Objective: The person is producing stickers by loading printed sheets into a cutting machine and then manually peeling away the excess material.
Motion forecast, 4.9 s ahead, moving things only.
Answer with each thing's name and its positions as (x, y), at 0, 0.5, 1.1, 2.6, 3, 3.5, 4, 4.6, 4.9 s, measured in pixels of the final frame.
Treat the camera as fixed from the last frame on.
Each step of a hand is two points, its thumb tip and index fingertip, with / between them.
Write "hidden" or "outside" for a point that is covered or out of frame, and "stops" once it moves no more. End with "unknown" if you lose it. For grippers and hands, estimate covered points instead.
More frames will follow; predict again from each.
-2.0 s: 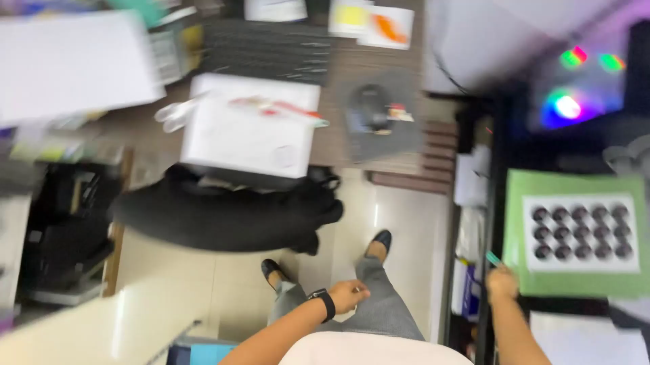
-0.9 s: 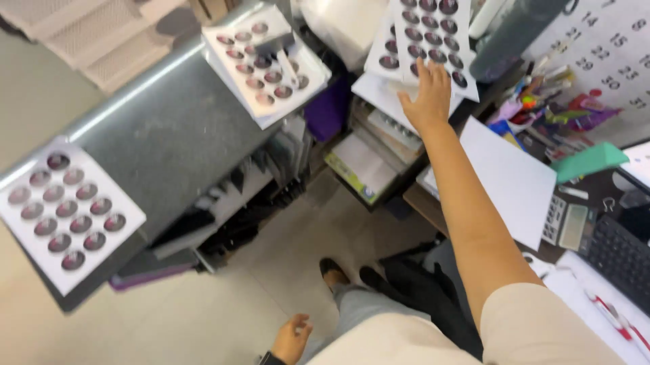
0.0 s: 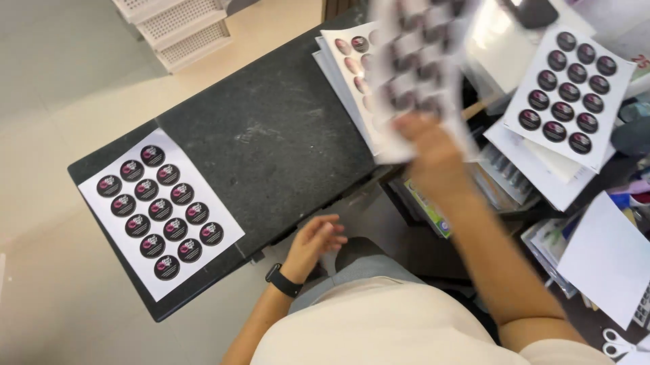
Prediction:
white sheet of round black stickers: (418, 69) (275, 135) (272, 135) (272, 134) (275, 135) (276, 138) (251, 142) (256, 140) (245, 137)
white excess sticker film with round holes: hidden hidden hidden hidden (284, 191) (292, 154) (275, 141) (272, 136) (266, 137)
left hand: (330, 225)/(337, 217) (276, 203)/(272, 195) (276, 213)/(271, 201) (277, 211)/(270, 212) (276, 214)/(270, 214) (257, 223)/(259, 219) (219, 218)/(227, 209) (261, 202)/(229, 193) (245, 198)/(241, 186)
right hand: (408, 138)/(400, 124) (286, 213)/(272, 203) (275, 214)/(276, 208) (281, 218)/(279, 199) (286, 191)/(286, 181) (311, 131)/(309, 127) (307, 118)/(300, 124) (297, 157)/(286, 113) (299, 139)/(290, 131)

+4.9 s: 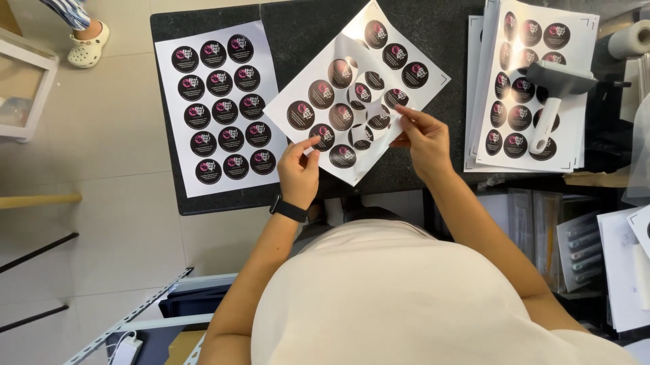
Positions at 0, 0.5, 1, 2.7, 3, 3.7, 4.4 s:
white sheet of round black stickers: (355, 94) (346, 94) (333, 126) (203, 102) (221, 105) stops
white excess sticker film with round holes: (370, 99) (370, 104) (403, 113) hidden hidden (377, 125) (427, 123)
left hand: (315, 153)/(319, 139) (330, 167)/(303, 129) (284, 173)/(279, 134) (208, 182)/(167, 163) (276, 183)/(235, 172) (307, 82)/(380, 58) (302, 97)/(341, 105)
right hand: (403, 120)/(399, 106) (386, 147)/(396, 97) (452, 132)/(454, 76) unknown

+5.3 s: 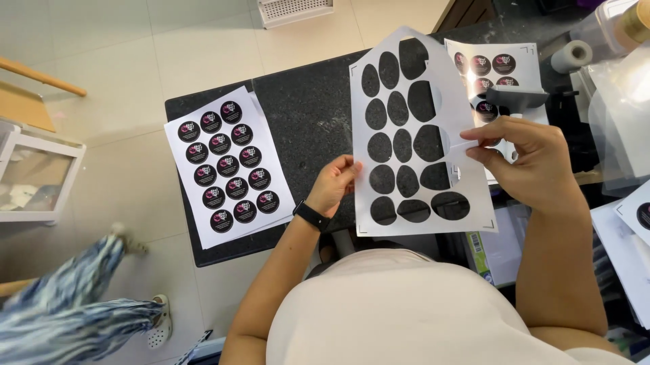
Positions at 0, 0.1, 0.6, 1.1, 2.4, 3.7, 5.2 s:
white sheet of round black stickers: (637, 213) (637, 213) (637, 213) (637, 213) (637, 213) (637, 213) (596, 78)
white excess sticker film with round holes: (418, 142) (417, 136) (396, 142) (364, 138) (420, 43) (502, 1) (517, 2)
left hand: (361, 165)/(363, 167) (351, 160)/(356, 159) (345, 161)/(345, 160) (342, 174)/(308, 142) (435, 88)/(417, 62) (394, 138)/(396, 139) (372, 177)/(380, 176)
right hand: (469, 149)/(468, 138) (472, 146)/(472, 131) (475, 130)/(467, 124) (405, 145)/(410, 138) (425, 60)/(424, 56) (489, 1)/outside (538, 155)/(532, 133)

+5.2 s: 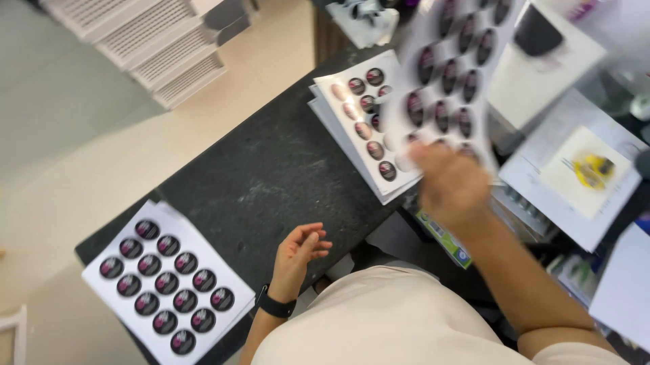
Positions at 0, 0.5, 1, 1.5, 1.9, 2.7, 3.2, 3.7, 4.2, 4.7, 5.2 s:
white sheet of round black stickers: (449, 76) (283, 195) (281, 194) (281, 196) (284, 194) (282, 195) (281, 196) (279, 197) (280, 197) (282, 197) (288, 199)
left hand: (313, 233)/(321, 225) (291, 269)/(290, 258) (289, 276)/(287, 269) (291, 278)/(286, 270) (292, 277)/(287, 269) (290, 277)/(286, 269) (296, 275)/(285, 268) (296, 278)/(283, 267) (296, 276)/(283, 267) (290, 275)/(286, 270) (274, 281)/(271, 285)
right hand: (430, 171)/(417, 153) (293, 277)/(288, 267) (294, 280)/(292, 272) (292, 280)/(290, 273) (293, 277)/(287, 272) (293, 275)/(286, 271) (291, 274)/(286, 270) (291, 279)/(285, 270) (290, 275)/(285, 267) (291, 272)/(287, 269) (307, 205)/(303, 203)

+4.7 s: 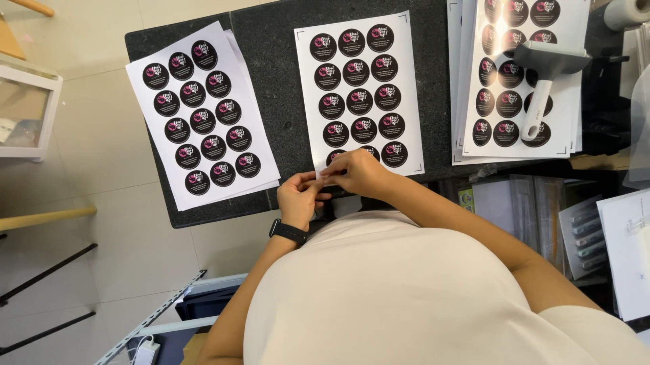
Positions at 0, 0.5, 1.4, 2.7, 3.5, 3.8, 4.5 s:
white sheet of round black stickers: (359, 100) (364, 107) (300, 150) (208, 125) (206, 130) stops
white excess sticker film with round holes: hidden (352, 140) (402, 106) outside (320, 96) (355, 100) (343, 107)
left hand: (322, 182)/(319, 175) (303, 179)/(299, 181) (221, 177)/(225, 168) (215, 186)/(186, 176) (231, 101)/(298, 67) (308, 121)/(320, 59) (307, 130)/(331, 102)
right hand: (327, 180)/(324, 175) (376, 125)/(375, 120) (488, 58)/(464, 56) (548, 44)/(506, 23) (374, 203)/(356, 203) (400, 226)/(352, 196) (435, 77)/(431, 62)

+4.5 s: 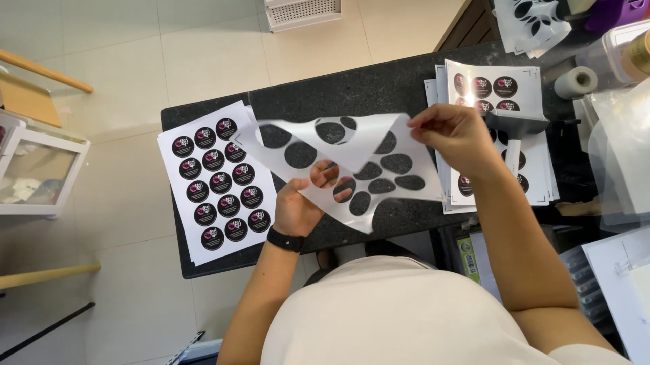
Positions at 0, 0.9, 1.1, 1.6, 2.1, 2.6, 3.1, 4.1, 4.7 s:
white excess sticker film with round holes: (340, 162) (376, 150) (368, 159) (381, 175) (391, 152) (382, 120) (375, 99) (454, 63) (503, 24)
left hand: (310, 182)/(330, 159) (315, 179)/(313, 176) (315, 179)/(314, 183) (323, 183)/(313, 176) (346, 181)/(319, 143) (374, 151)/(367, 120) (361, 127)/(353, 100) (265, 167)/(265, 167) (319, 211)/(315, 214)
right hand: (414, 137)/(409, 126) (438, 149)/(432, 133) (441, 152)/(436, 140) (447, 135)/(442, 138) (424, 156)/(440, 119) (393, 153)/(384, 127) (405, 119)/(387, 108) (512, 38)/(511, 29) (508, 49)/(501, 40)

